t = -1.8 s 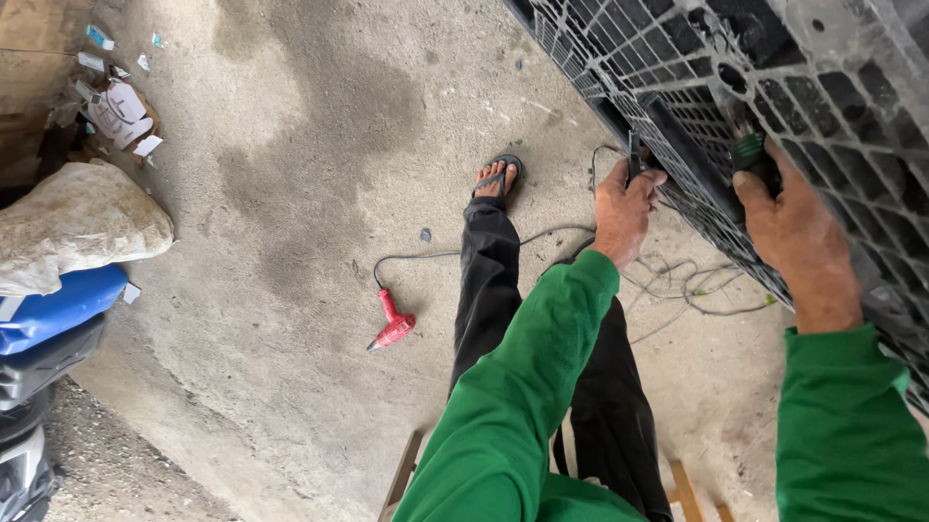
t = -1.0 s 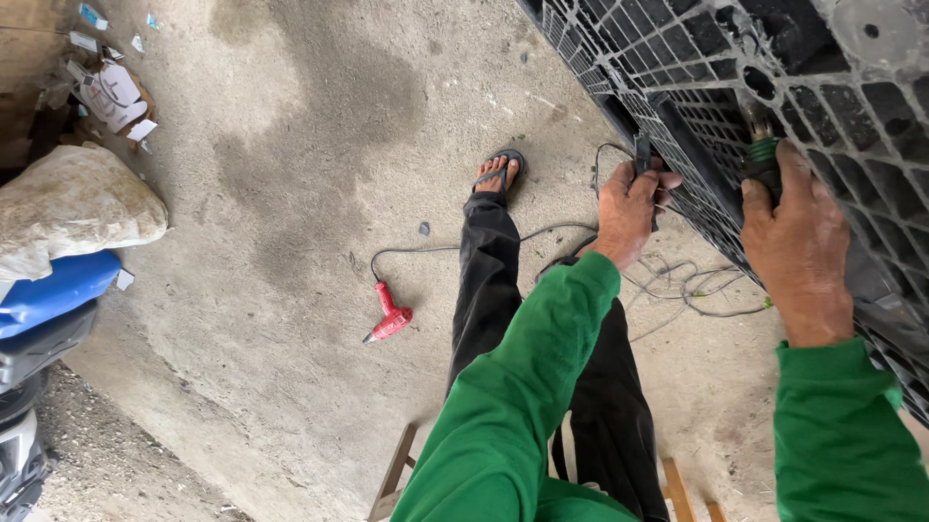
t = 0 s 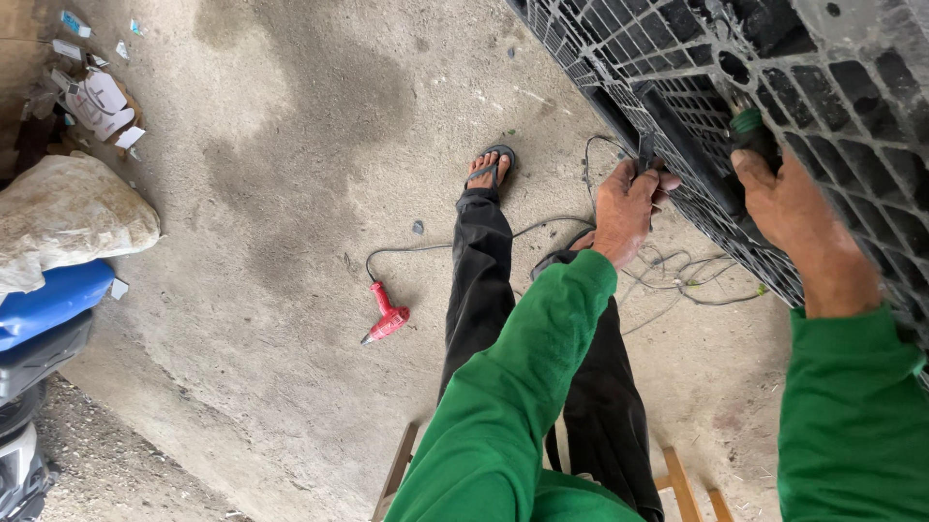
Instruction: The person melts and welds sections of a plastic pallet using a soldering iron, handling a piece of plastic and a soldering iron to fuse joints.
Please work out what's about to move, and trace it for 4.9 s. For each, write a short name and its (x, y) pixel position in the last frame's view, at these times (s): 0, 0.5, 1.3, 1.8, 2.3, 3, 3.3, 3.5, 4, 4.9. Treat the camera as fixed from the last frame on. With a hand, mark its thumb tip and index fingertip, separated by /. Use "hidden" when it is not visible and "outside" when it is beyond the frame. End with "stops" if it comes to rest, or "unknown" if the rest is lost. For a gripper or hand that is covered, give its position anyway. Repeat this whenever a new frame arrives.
soldering iron with green and black handle: (745, 122) (747, 134) (743, 161) (748, 148) (747, 141) (741, 132) (745, 128) (740, 130) (741, 140) (738, 141)
right hand: (737, 155)/(769, 125) (736, 170)/(771, 123) (738, 197)/(772, 159) (739, 180)/(776, 137) (732, 178)/(773, 135) (731, 168)/(766, 116) (732, 157)/(755, 120) (729, 161)/(760, 120) (733, 170)/(769, 124) (727, 177)/(764, 123)

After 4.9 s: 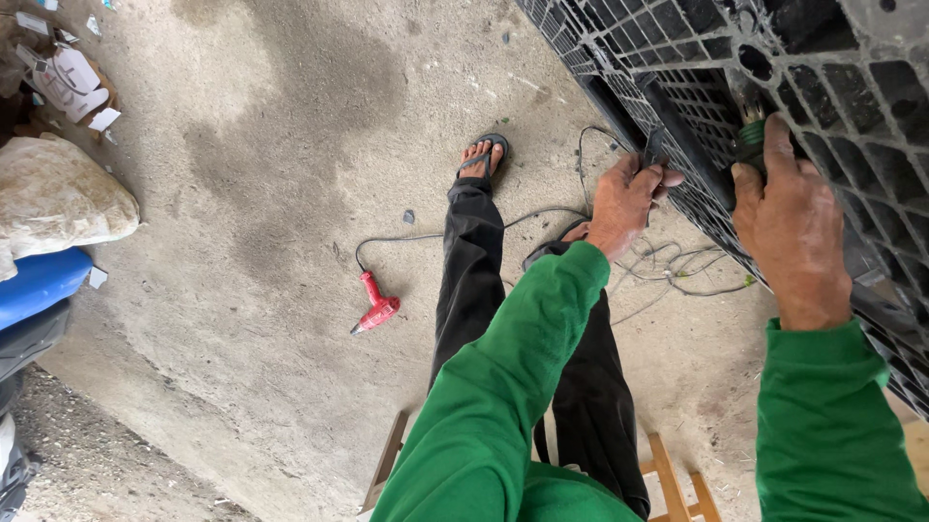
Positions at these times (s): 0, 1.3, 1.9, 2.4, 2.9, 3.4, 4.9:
soldering iron with green and black handle: (752, 135) (750, 112) (745, 116) (742, 127) (756, 151) (732, 153) (724, 188)
black plastic strip: (652, 151) (657, 155) (649, 144) (654, 149) (657, 134) (638, 110) hidden
left hand: (655, 168)/(666, 168) (660, 174)/(670, 171) (653, 160)/(664, 165) (654, 146)/(652, 130) (645, 114)/(653, 119) (651, 124)/(638, 86) (748, 106)/(737, 107)
right hand: (738, 173)/(779, 117) (739, 141)/(766, 105) (727, 156)/(773, 93) (733, 164)/(773, 111) (745, 188)/(776, 153) (721, 187)/(756, 147) (716, 214)/(748, 176)

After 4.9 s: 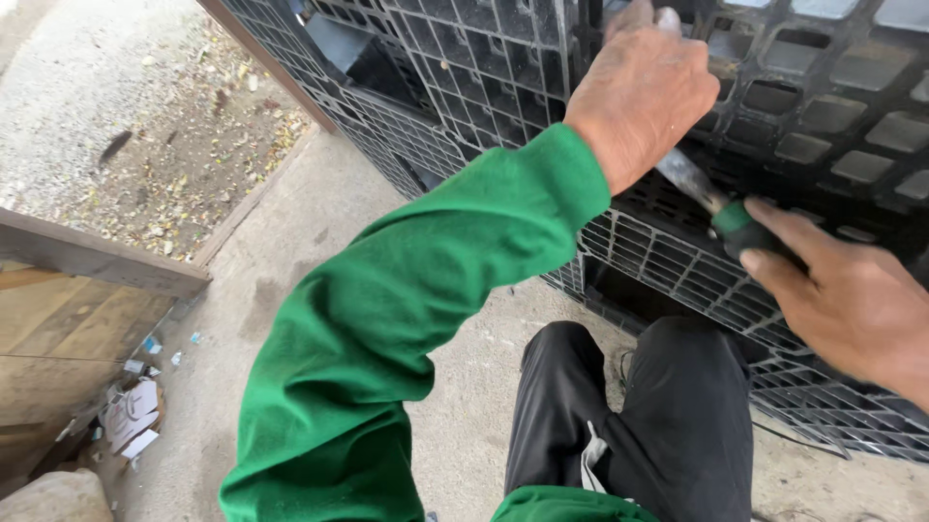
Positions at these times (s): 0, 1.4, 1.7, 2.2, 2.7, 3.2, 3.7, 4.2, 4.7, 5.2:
soldering iron with green and black handle: (730, 219) (813, 326) (820, 326) (831, 327) (821, 323) (829, 337) (850, 320) (819, 311) (802, 285) (791, 245)
left hand: (647, 86)/(639, 95) (611, 113)/(620, 106) (617, 109)/(625, 107) (636, 100)/(642, 101) (587, 89)/(597, 75) (613, 119)/(611, 120) (618, 123)/(618, 120) (620, 133)/(621, 128) (632, 118)/(630, 120) (658, 108)/(665, 99)
right hand: (745, 256)/(754, 194) (843, 384)/(846, 329) (851, 391)/(854, 326) (857, 386)/(864, 328) (844, 410)/(861, 334) (851, 415)/(830, 371) (831, 401)/(867, 341) (829, 397)/(861, 325) (801, 374)/(819, 294) (795, 342)/(806, 268)

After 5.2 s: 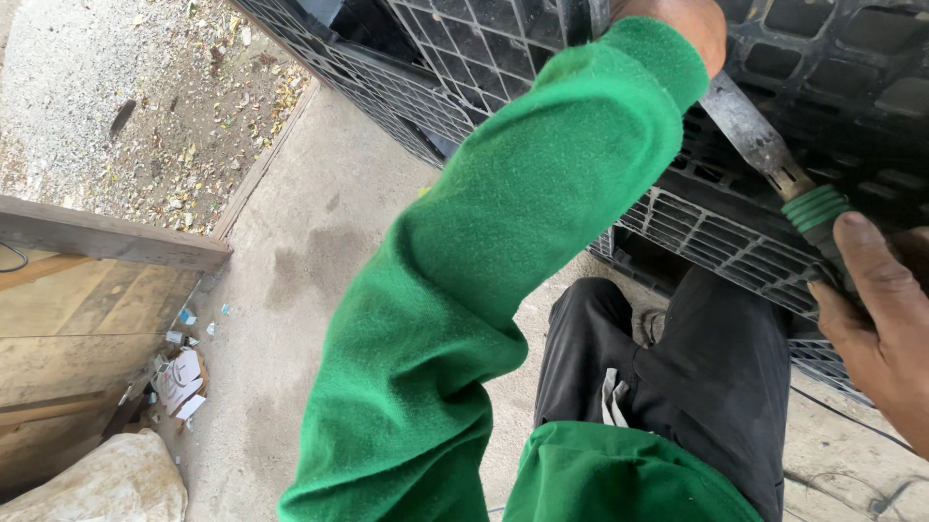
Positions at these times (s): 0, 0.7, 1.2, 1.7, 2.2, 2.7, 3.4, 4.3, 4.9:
soldering iron with green and black handle: (814, 207) (803, 195) (810, 185) (808, 188) (808, 191) (804, 194) (787, 199) (771, 207) (759, 203)
left hand: (668, 52)/(677, 41) (672, 46)/(677, 27) (661, 52)/(664, 40) (654, 53)/(658, 46) (652, 58)/(664, 36) (661, 60)/(664, 47) (658, 58)/(649, 56) (663, 41)/(658, 32) (664, 43)/(663, 26)
right hand: (815, 313)/(830, 233) (808, 281)/(816, 206) (821, 272)/(835, 207) (817, 279)/(830, 212) (814, 282)/(831, 213) (817, 281)/(830, 216) (796, 284)/(819, 208) (795, 291)/(797, 219) (786, 281)/(779, 215)

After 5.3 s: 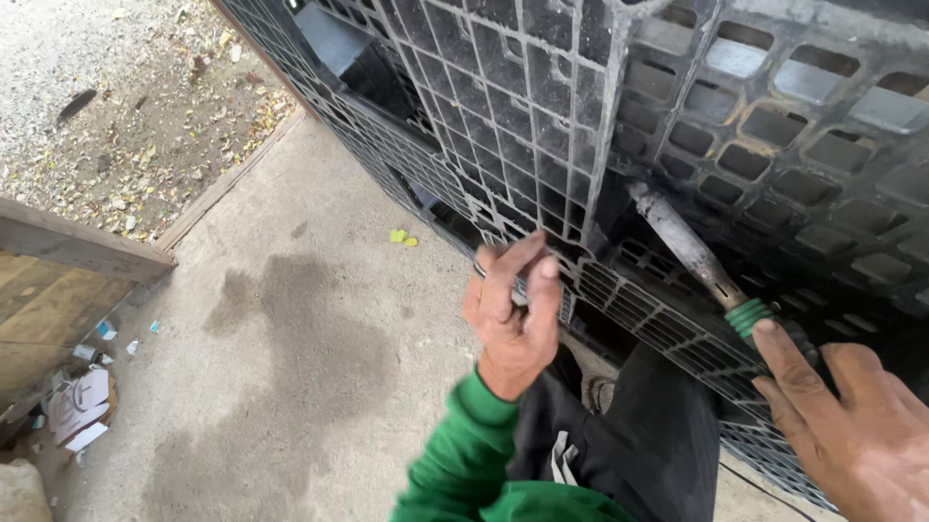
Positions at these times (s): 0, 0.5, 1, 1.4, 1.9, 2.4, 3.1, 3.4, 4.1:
soldering iron with green and black handle: (749, 318) (744, 321) (770, 330) (777, 336) (774, 342) (775, 348) (779, 359) (768, 352) (733, 302)
left hand: (547, 259)/(541, 236) (600, 282)/(589, 277) (617, 285)/(571, 249) (617, 285)/(575, 245) (623, 289)/(619, 268) (618, 288)/(618, 274) (620, 285)/(618, 275) (631, 311)/(624, 293) (711, 340)/(762, 387)
right hand: (768, 400)/(765, 330) (762, 404)/(762, 332) (785, 412)/(789, 345) (789, 416)/(800, 360) (783, 422)/(792, 363) (781, 425)/(792, 367) (793, 434)/(806, 380) (788, 421)/(788, 371) (844, 411)/(783, 379)

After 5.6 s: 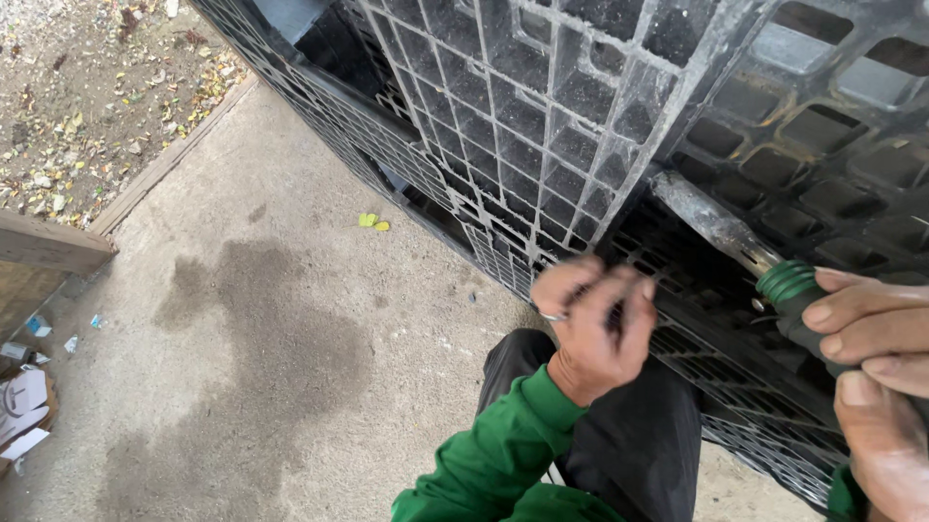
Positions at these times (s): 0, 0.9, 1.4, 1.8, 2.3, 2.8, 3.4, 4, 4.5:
soldering iron with green and black handle: (785, 281) (800, 284) (816, 278) (830, 267) (836, 258) (846, 266) (852, 271) (904, 326) (861, 289)
left hand: (645, 295)/(629, 272) (613, 252)/(565, 217) (618, 245)/(570, 210) (619, 243)/(567, 206) (692, 292)/(684, 283) (692, 290)/(681, 293) stops
right hand: (848, 371)/(853, 370) (848, 381)/(882, 344) (919, 368)/(889, 331) outside outside/(923, 314) outside outside outside outside

